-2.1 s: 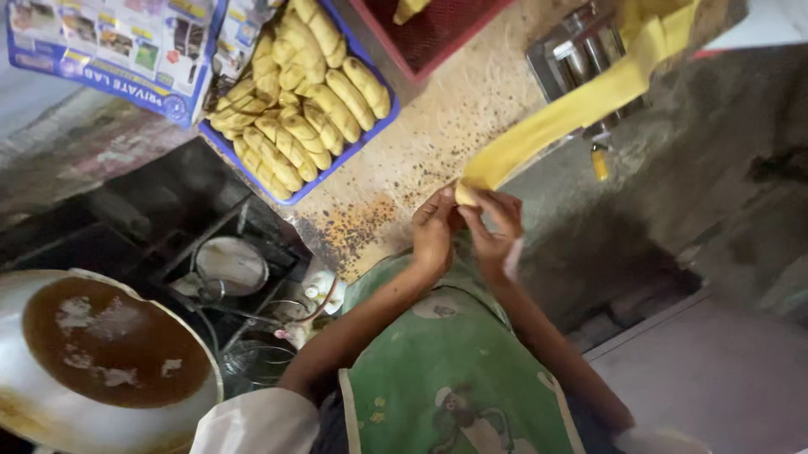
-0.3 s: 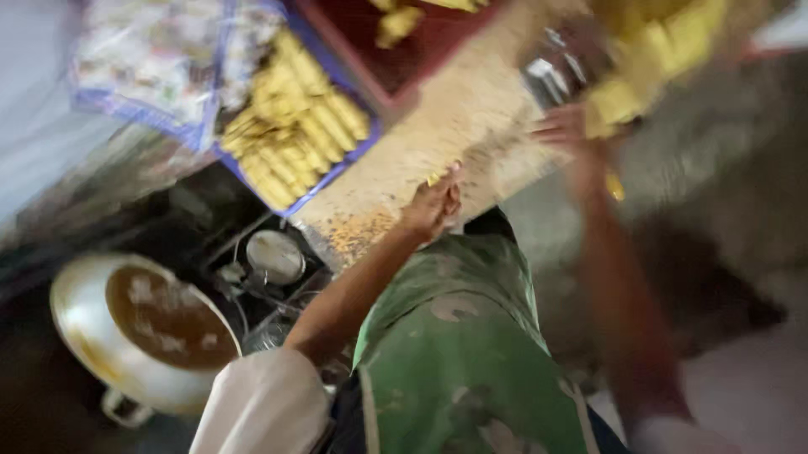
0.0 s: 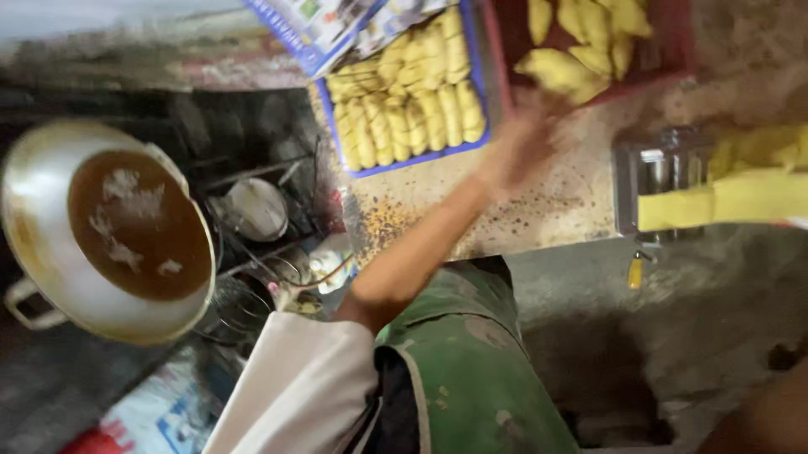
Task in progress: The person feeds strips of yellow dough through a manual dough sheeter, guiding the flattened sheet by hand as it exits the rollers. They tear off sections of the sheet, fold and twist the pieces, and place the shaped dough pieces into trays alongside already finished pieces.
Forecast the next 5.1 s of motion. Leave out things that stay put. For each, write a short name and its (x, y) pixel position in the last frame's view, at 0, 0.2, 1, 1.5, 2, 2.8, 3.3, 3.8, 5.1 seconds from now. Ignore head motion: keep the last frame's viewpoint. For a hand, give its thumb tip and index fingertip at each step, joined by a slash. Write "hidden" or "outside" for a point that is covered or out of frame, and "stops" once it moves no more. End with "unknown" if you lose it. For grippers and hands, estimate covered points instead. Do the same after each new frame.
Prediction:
long yellow dough strip: (726, 202) (688, 212) (622, 210) (602, 210) (561, 219) (564, 212) (572, 201) (568, 203) (558, 199)
small yellow banana piece: hidden hidden (442, 101) (485, 244) (447, 250) (468, 244) (436, 233) (571, 66) hidden
left hand: (545, 120)/(565, 119) (628, 228)/(654, 238) (503, 234)/(504, 223) (453, 233)/(463, 239) (428, 252)/(442, 226) (478, 228)/(484, 229) (458, 215)/(459, 221) (545, 186)/(550, 156) (440, 225)/(442, 220)
right hand: outside (579, 274)/(562, 269) (428, 121)/(429, 97) (483, 226)/(491, 213) (451, 258)/(449, 252) (482, 234)/(457, 239) (480, 235)/(476, 238) (486, 229)/(467, 250) (388, 109)/(378, 84)

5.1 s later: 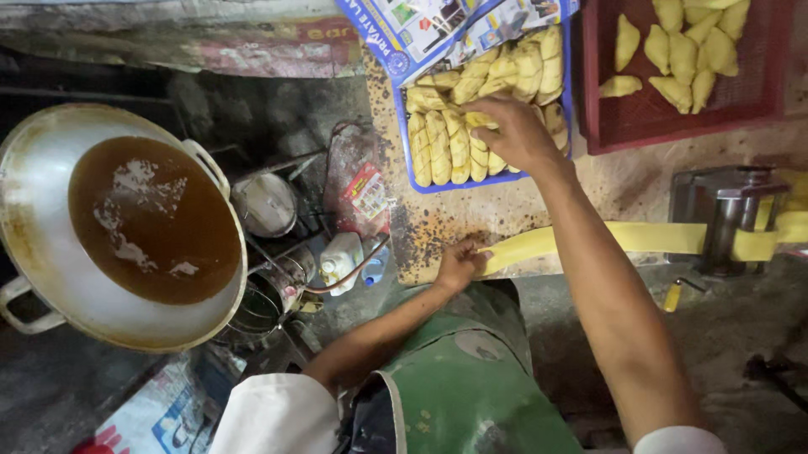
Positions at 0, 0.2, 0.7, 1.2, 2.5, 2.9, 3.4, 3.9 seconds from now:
long yellow dough strip: (625, 237) (627, 236) (615, 243) (568, 267) (601, 257) (622, 254) (636, 249) (668, 245)
small yellow banana piece: (480, 120) (511, 122) (483, 277) (457, 305) (466, 301) (484, 288) (605, 167) hidden
left hand: (494, 249)/(495, 244) (484, 251)/(485, 244) (468, 271)/(478, 264) (441, 310)/(455, 277) (486, 288)/(480, 299) (496, 277)/(496, 282) (602, 199)/(587, 165) (566, 297)/(579, 275)
right hand: (476, 135)/(470, 109) (507, 156)/(518, 130) (485, 284)/(495, 268) (466, 310)/(460, 301) (485, 289)/(487, 294) (519, 294)/(506, 296) (533, 274)/(515, 282) (433, 120)/(435, 89)

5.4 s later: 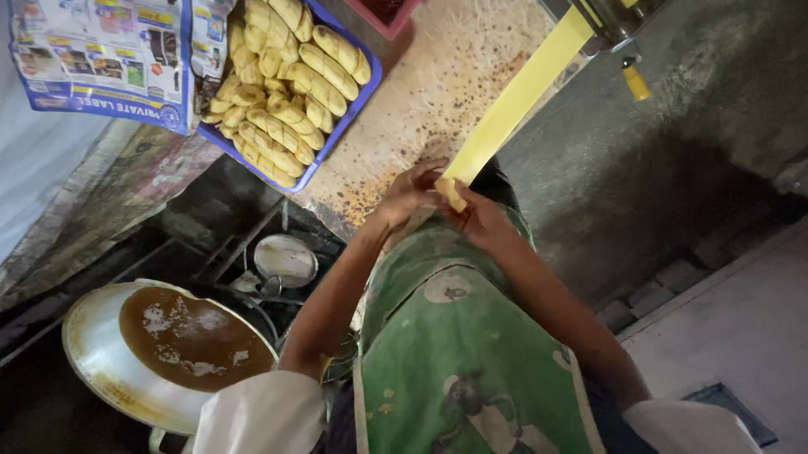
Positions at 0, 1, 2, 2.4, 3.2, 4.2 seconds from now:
long yellow dough strip: (524, 91) (546, 56) outside outside outside outside
small yellow banana piece: (451, 193) (467, 158) hidden hidden hidden hidden
small yellow banana piece: hidden hidden (245, 74) (292, 82) (498, 98) (560, 34)
left hand: (442, 200)/(445, 166) (480, 133)/(473, 148) (561, 80)/(556, 56) (518, 91)/(519, 75) (484, 116)/(479, 86) (569, 4)/(578, 7)
right hand: (459, 186)/(448, 187) (480, 123)/(472, 124) (263, 97)/(259, 72) (287, 86)/(278, 75) (517, 103)/(515, 98) (581, 23)/(555, 40)

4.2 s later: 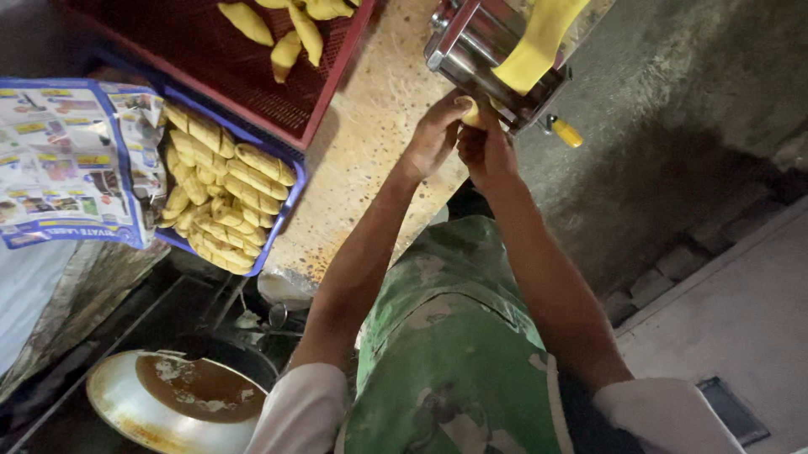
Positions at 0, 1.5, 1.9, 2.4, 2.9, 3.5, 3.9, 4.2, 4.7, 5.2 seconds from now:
long yellow dough strip: (543, 38) (543, 38) (543, 38) outside outside outside outside outside outside outside
yellow-handled sheeter crank: (566, 132) (566, 132) (566, 132) (566, 132) (565, 161) (493, 183) (505, 214) (513, 163) (541, 170) (571, 118)
small yellow banana piece: (470, 112) (286, 47) hidden hidden hidden hidden hidden hidden hidden hidden
left hand: (466, 95)/(483, 86) outside outside outside outside outside outside outside outside outside
right hand: (489, 99)/(470, 113) (517, 191)/(507, 193) (562, 182)/(556, 185) (586, 144)/(587, 139) (536, 189)/(526, 175) (484, 206)/(480, 205) (491, 205)/(485, 202) (495, 186)/(490, 180) (519, 189)/(511, 181) (529, 161)/(525, 147)

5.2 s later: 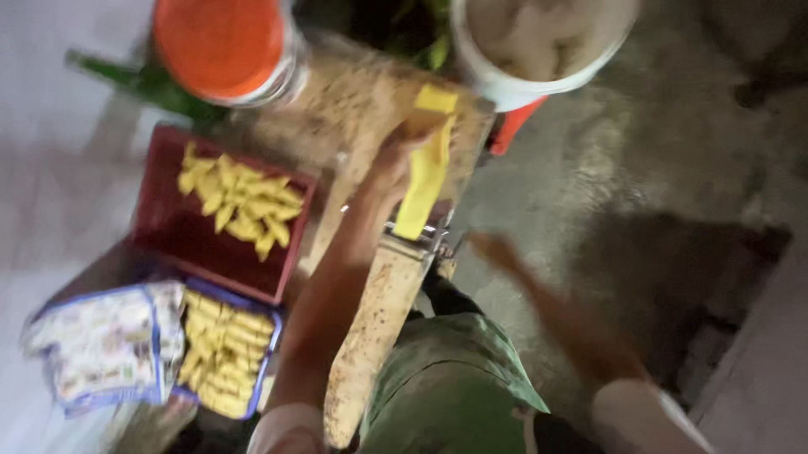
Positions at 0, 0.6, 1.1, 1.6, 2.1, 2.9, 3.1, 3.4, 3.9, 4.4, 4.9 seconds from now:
long yellow dough strip: (427, 164) (422, 159) (424, 160) (422, 162) (424, 172) (384, 271) (362, 302) (325, 338) (418, 172) (419, 201) (419, 212)
yellow-handled sheeter crank: (484, 246) (522, 261) (473, 254) (497, 319) (528, 227) (498, 221) (526, 251) (474, 323) (480, 235) stops
left hand: (430, 125)/(439, 111) (429, 124)/(443, 115) (424, 131)/(432, 119) (380, 231)/(363, 217) (412, 249)/(401, 231) (299, 436)/(301, 412) outside/(266, 447) outside/(230, 438) (409, 197)/(412, 192) (377, 275)/(380, 263) (383, 292)/(382, 282)
right hand: (460, 284)/(456, 274) (490, 291)/(481, 279) (464, 283)/(457, 268) (485, 322)/(470, 307) (499, 281)/(487, 262) (480, 278)/(467, 255) (506, 301)/(485, 280) (472, 319)/(452, 297) (486, 237)/(496, 206) (449, 278)/(443, 262) (421, 297)/(417, 281)

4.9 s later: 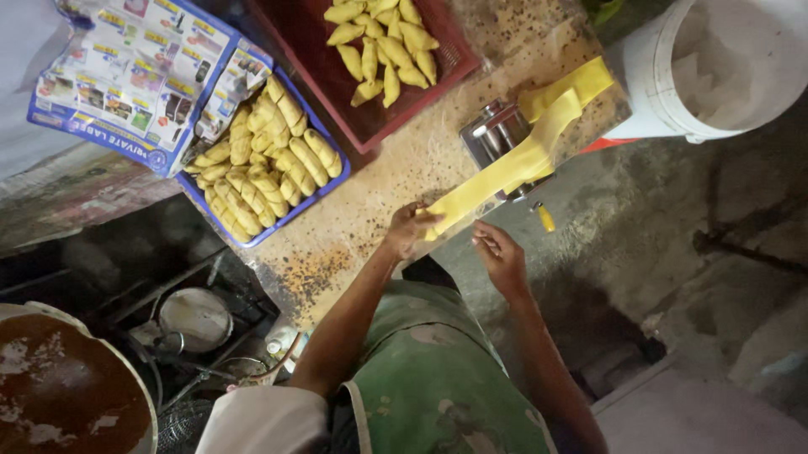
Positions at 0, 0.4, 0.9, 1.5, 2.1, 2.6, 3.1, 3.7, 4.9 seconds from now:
long yellow dough strip: (518, 164) (500, 175) (485, 188) (469, 187) (493, 173) (470, 191) (453, 212) (455, 217) (499, 192)
small yellow banana piece: hidden hidden hidden hidden (241, 149) (388, 258) (373, 276) (378, 289) (406, 143)
left hand: (443, 214)/(440, 206) (403, 222)/(406, 217) (417, 229)/(431, 234) (382, 250)/(381, 249) (376, 242)/(378, 243) (368, 261)/(376, 263) (358, 290)/(361, 254) (384, 279)/(373, 286) (418, 173)/(422, 164)
right hand: (474, 239)/(476, 223) (450, 238)/(442, 229) (414, 248)/(408, 242) (268, 187)/(261, 169) (262, 168)/(249, 148) (380, 251)/(386, 235) (376, 285)/(379, 278) (384, 281)/(387, 273) (421, 249)/(417, 262)

